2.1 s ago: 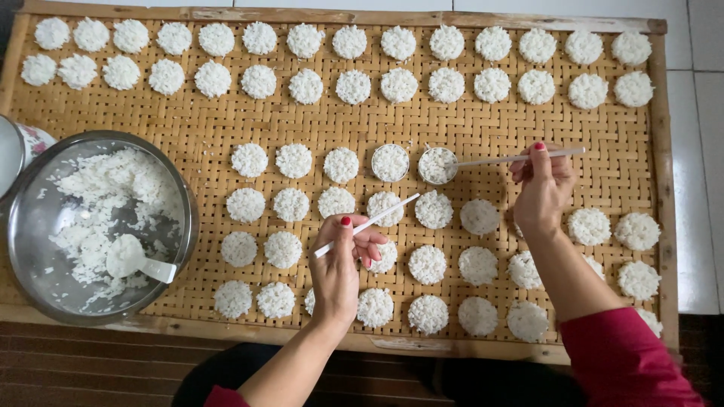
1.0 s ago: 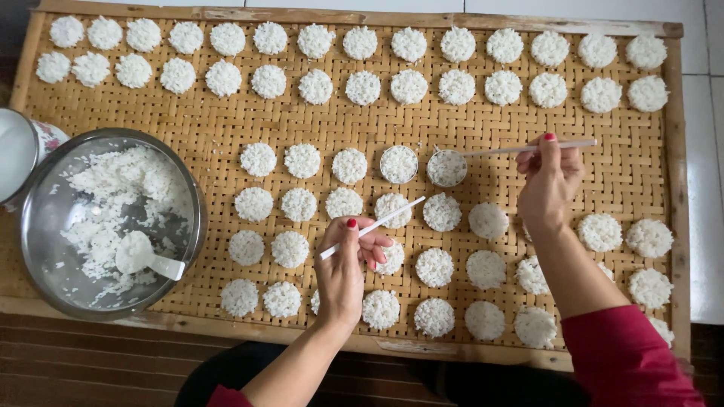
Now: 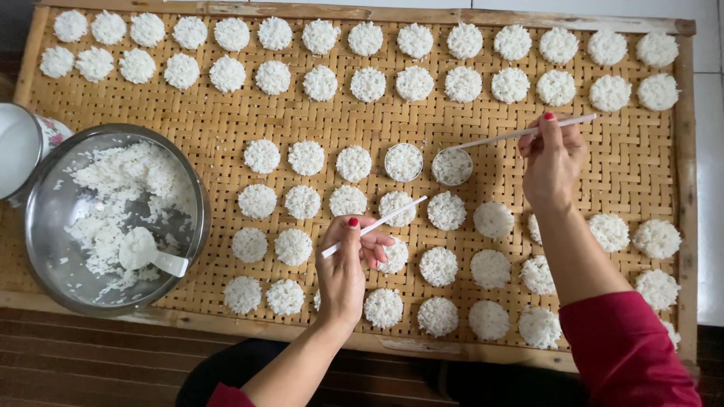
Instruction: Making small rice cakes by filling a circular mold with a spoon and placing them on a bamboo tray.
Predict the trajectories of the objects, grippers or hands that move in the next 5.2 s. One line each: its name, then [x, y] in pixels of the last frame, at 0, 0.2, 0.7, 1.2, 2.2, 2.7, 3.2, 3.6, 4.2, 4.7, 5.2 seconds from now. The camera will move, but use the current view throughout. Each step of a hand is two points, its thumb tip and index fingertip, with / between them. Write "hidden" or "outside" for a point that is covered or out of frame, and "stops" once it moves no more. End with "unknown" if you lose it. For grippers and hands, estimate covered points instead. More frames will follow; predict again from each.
white chopstick: [518, 133] [515, 138] [513, 141] [514, 146] [498, 172] [519, 159] [532, 159] [542, 156] [541, 156] [545, 151] [547, 154]
right hand: [549, 116]/[539, 124] [542, 122]/[533, 130] [541, 126]/[532, 134] [533, 133]/[523, 141] [507, 158]/[493, 167] [545, 141]/[529, 152] [561, 143]/[551, 151] [572, 141]/[559, 149] [566, 142]/[556, 154] [570, 138]/[560, 151] [571, 139]/[559, 153]

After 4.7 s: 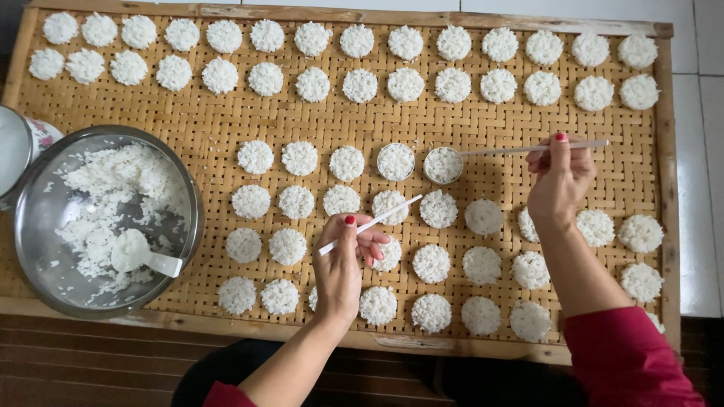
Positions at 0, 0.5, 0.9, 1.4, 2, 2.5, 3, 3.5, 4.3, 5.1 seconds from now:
white chopstick: [370, 224] [371, 224] [370, 224] [369, 223] [371, 224] [370, 224] [364, 220] [338, 214] [297, 196] [245, 189]
white chopstick: [534, 149] [536, 152] [529, 155] [516, 147] [518, 147] [524, 144] [521, 151] [526, 158] [329, 227] [285, 212]
left hand: [349, 222]/[372, 223] [348, 222]/[373, 223] [348, 222]/[372, 223] [348, 220]/[371, 223] [349, 219]/[372, 223] [347, 219]/[371, 222] [340, 218]/[365, 221] [319, 213]/[347, 212] [289, 197]/[310, 204] [243, 187]/[267, 192]
right hand: [558, 137]/[549, 149] [559, 138]/[548, 151] [552, 139]/[542, 149] [544, 134]/[531, 142] [543, 134]/[531, 141] [551, 134]/[540, 142] [551, 137]/[542, 144] [557, 141]/[548, 150] [386, 218]/[363, 209] [415, 178]/[396, 137]

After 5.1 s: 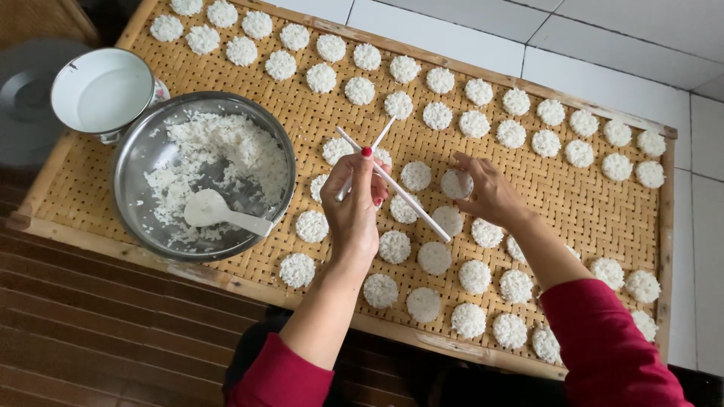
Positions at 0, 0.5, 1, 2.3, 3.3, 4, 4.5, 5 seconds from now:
white plastic ring mold: [456, 184] [455, 184] [456, 184] [459, 183] [476, 174] [479, 178] [546, 180] [532, 204]
right hand: [460, 197]/[455, 158] [453, 199]/[458, 159] [457, 197]/[458, 172] [459, 194]/[458, 171] [465, 186]/[465, 184] [468, 190]/[468, 191] [535, 189]/[543, 174] [514, 216]/[536, 191]

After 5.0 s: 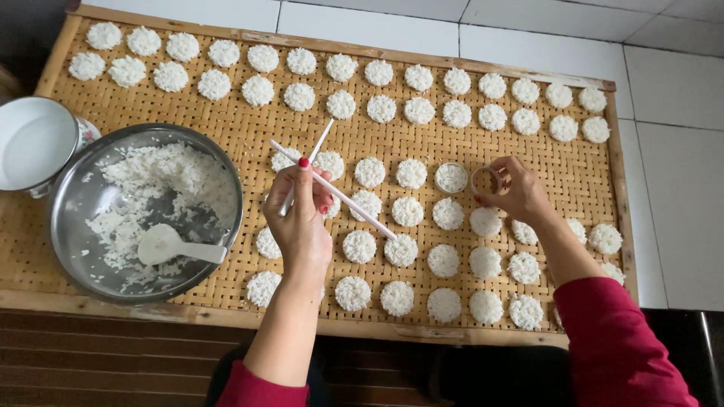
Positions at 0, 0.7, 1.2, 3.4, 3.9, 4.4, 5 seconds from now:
white chopstick: [307, 166] [303, 165] [301, 170] hidden [237, 172] [296, 260] [295, 286]
white chopstick: [334, 190] [330, 189] [330, 191] hidden [229, 209] [304, 285] [310, 313]
white plastic ring mold: [488, 182] [485, 182] [495, 181] [496, 158] [361, 239] [373, 296] [385, 354]
white plastic ring mold: [451, 177] [451, 177] [451, 177] [451, 177] [451, 177] [451, 177] [443, 162]
white enamel pot with flower pattern: [34, 144] [34, 144] [34, 144] hidden [310, 213] [366, 315] [374, 332]
right hand: [474, 197]/[490, 169] [497, 155]/[503, 151] [494, 162]/[495, 153] [489, 168]/[509, 134] [411, 274]/[396, 202] [473, 202]/[476, 183] [438, 179]/[449, 138]

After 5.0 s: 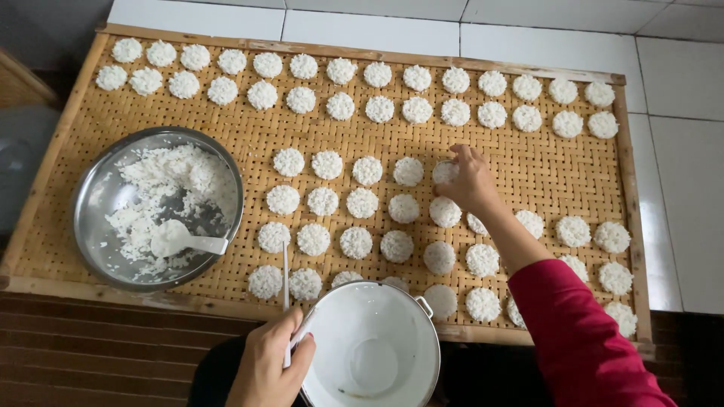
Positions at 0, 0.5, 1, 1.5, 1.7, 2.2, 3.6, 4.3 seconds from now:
white chopstick: [286, 301] [285, 301] [303, 298] [309, 335] [310, 340] [305, 348] [298, 354] [278, 365]
white chopstick: [301, 328] [299, 326] [327, 320] [331, 361] [330, 361] [328, 371] [323, 380] [302, 382]
white plastic ring mold: [374, 364] [374, 364] [374, 364] [374, 364] hidden hidden [385, 395] outside
white plastic ring mold: [446, 173] [446, 178] [389, 352] [365, 358] [361, 366] hidden outside outside
white enamel pot with flower pattern: [366, 348] [364, 346] [377, 361] outside outside outside outside outside
left hand: [306, 342]/[304, 331] [306, 336]/[304, 332] [323, 336]/[327, 326] [327, 376]/[329, 372] [327, 379]/[327, 374] [324, 386]/[323, 386] [318, 397]/[319, 396] [301, 402]/[302, 404]
right hand: [440, 190]/[452, 148] [439, 186]/[456, 155] [392, 377]/[371, 320] [379, 379]/[389, 374] [385, 386]/[399, 390] outside/[385, 398] [367, 393]/[368, 389] outside

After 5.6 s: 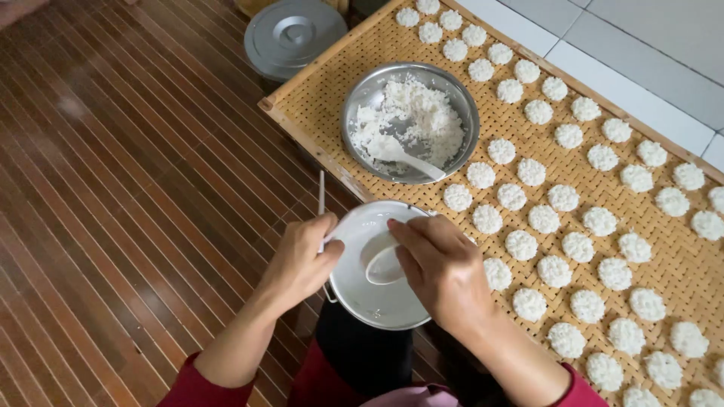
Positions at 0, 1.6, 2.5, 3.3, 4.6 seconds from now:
white chopstick: [321, 209] hidden [273, 226] [275, 232] [264, 226]
white chopstick: hidden hidden hidden [268, 276] [261, 297]
white plastic ring mold: [382, 258] [390, 237] [298, 207] [286, 236] [252, 240]
white plastic ring mold: [388, 266] [395, 238] [303, 208] [298, 237] [300, 260]
white enamel pot with flower pattern: [385, 265] [352, 52] [360, 53] stops
left hand: [336, 249]/[339, 251] [316, 50]/[318, 69] [298, 201]/[305, 205] [284, 254]/[296, 248] [249, 261]/[254, 266]
right hand: [402, 238]/[398, 225] [409, 230]/[394, 215] [301, 190]/[293, 174] [306, 235]/[292, 218] [309, 253]/[306, 252]

